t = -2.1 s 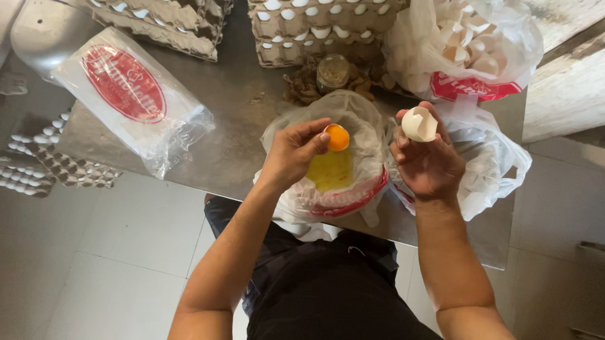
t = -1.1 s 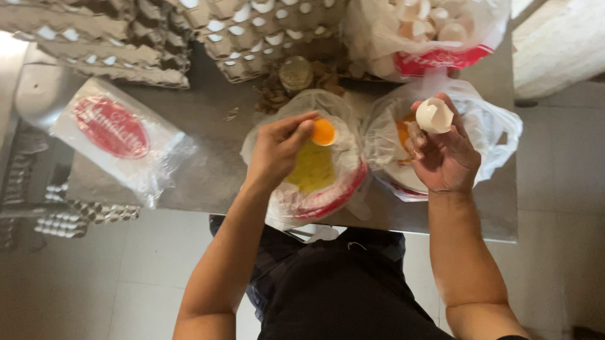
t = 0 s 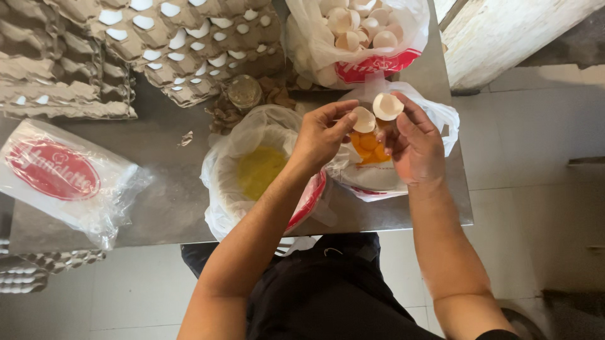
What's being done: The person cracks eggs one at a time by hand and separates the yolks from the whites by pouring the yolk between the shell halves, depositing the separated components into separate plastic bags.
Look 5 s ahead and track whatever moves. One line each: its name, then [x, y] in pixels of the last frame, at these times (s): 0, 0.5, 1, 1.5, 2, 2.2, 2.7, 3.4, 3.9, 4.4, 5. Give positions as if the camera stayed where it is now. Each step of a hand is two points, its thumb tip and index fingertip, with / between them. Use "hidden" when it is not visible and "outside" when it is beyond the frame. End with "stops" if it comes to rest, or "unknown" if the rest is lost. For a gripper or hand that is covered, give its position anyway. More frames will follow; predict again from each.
small eggshell half: [362, 120] [358, 124] [350, 126] [358, 116] [368, 98] [390, 30] hidden hidden hidden hidden hidden
large eggshell half: [388, 106] [378, 104] [370, 106] [362, 115] [368, 98] [390, 30] hidden hidden hidden hidden hidden
white egg: hidden hidden hidden hidden hidden hidden hidden [261, 63] [256, 92] [258, 148] [258, 154]
left hand: [354, 115]/[358, 105] [357, 123]/[353, 108] [352, 117]/[340, 115] [350, 105]/[342, 103] [297, 105]/[299, 96] [246, 132]/[244, 121] [209, 206]/[199, 198] [210, 211]/[200, 201] [210, 214]/[200, 204] [238, 160]/[230, 137] [260, 157]/[254, 144]
right hand: [404, 116]/[396, 97] [395, 111]/[386, 97] [386, 113]/[380, 97] [364, 128]/[370, 108] [378, 108]/[377, 95] [392, 44]/[398, 32] outside [261, 60]/[257, 49] [257, 98]/[259, 78] [276, 133]/[261, 137] [268, 161]/[262, 140]

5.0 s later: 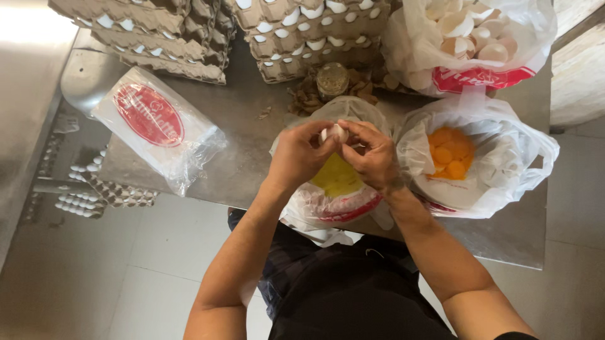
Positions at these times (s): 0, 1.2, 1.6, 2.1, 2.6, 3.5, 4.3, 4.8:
white egg: [334, 135] [339, 131] [338, 134] [334, 137] [340, 128] [432, 152] hidden hidden
left hand: [337, 138]/[332, 125] [308, 116]/[315, 111] [328, 144]/[322, 129] [324, 138]/[322, 125] [326, 155]/[308, 124] [362, 144]/[358, 124] [284, 175]/[270, 159] [273, 191]/[260, 174]
right hand: [340, 145]/[339, 123] [359, 142]/[354, 122] [351, 143]/[350, 119] [344, 147]/[346, 122] [352, 137]/[351, 114] [431, 161]/[443, 140] outside outside

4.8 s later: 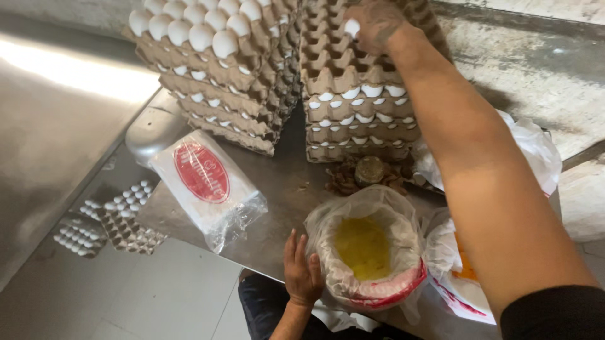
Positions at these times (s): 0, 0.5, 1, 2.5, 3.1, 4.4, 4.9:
white egg: [354, 27] [394, 160] [396, 162] [386, 215] [389, 210] [380, 214] [381, 214]
left hand: [313, 255]/[302, 236] [315, 250]/[304, 233] [314, 251]/[304, 234] [393, 216]/[385, 206] [377, 196]/[377, 192] [370, 220]/[366, 201] [366, 217]/[364, 203]
right hand: [365, 32]/[353, 18] [392, 158]/[398, 144] [391, 167]/[400, 155] [386, 222]/[387, 204] [395, 224]/[396, 204] stops

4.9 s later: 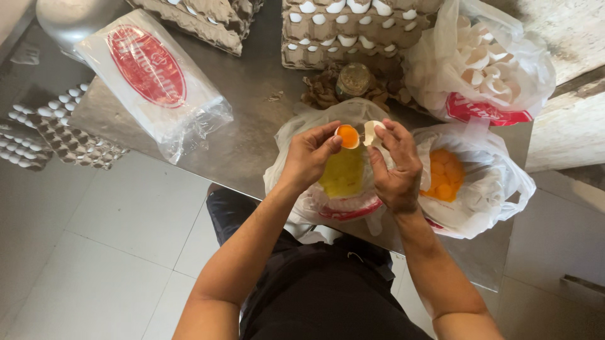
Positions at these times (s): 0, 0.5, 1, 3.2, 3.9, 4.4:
white egg: [357, 135] [366, 131] [368, 124] hidden hidden hidden
white egg: hidden hidden hidden outside [373, 74] [374, 116]
left hand: [340, 139]/[340, 124] [341, 143]/[336, 118] [361, 166]/[347, 114] unknown
right hand: [368, 150]/[374, 128] [371, 145]/[382, 120] [371, 138]/[383, 116] outside [376, 73]/[388, 63] [384, 123]/[374, 107]

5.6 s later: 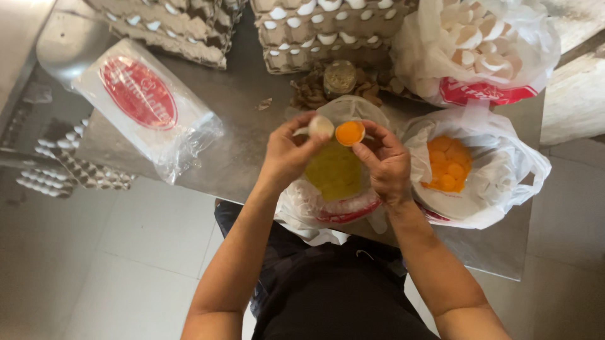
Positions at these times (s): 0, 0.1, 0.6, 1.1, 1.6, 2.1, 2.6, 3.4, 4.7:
white egg: [340, 131] [340, 134] [330, 136] [332, 135] [335, 129] [478, 165] [540, 46] hidden hidden
white plastic bag of yolks: [471, 167] [471, 167] [471, 167] [471, 167] [471, 167] [471, 167] [470, 166] [460, 177] [478, 175]
left hand: [319, 131]/[316, 115] [325, 144]/[320, 124] [324, 143]/[319, 125] [319, 130]/[324, 121] [325, 120]/[329, 109] [428, 138]/[429, 123] [451, 124]/[444, 111] [451, 149]/[442, 138] [263, 171]/[250, 156]
right hand: [356, 145]/[360, 123] [352, 147]/[357, 123] [339, 150]/[344, 126] [360, 153]/[378, 131] [329, 179]/[364, 124] [459, 172]/[502, 158] [540, 89]/[558, 75] [504, 136]/[503, 138] [358, 58]/[371, 38]

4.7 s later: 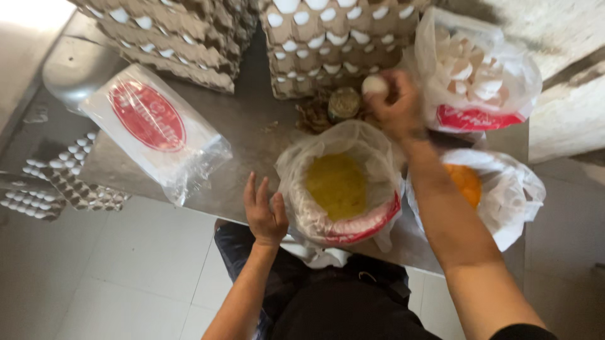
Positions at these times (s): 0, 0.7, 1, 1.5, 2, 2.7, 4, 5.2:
white egg: [374, 88] [360, 129] [362, 156] [359, 160] [360, 159] [349, 164] [391, 151] hidden
left hand: [277, 194]/[265, 179] [308, 162]/[298, 141] [360, 162]/[358, 144] [362, 157]/[357, 148] [346, 167]/[341, 147] [340, 168]/[337, 154] [346, 183]/[341, 155] [353, 175]/[347, 157]
right hand: [372, 89]/[383, 71] [379, 124]/[366, 121] [366, 167]/[364, 145] [365, 169]/[362, 153] [375, 170]/[376, 150] [356, 175]/[362, 151] [400, 164]/[405, 145] [357, 1]/outside

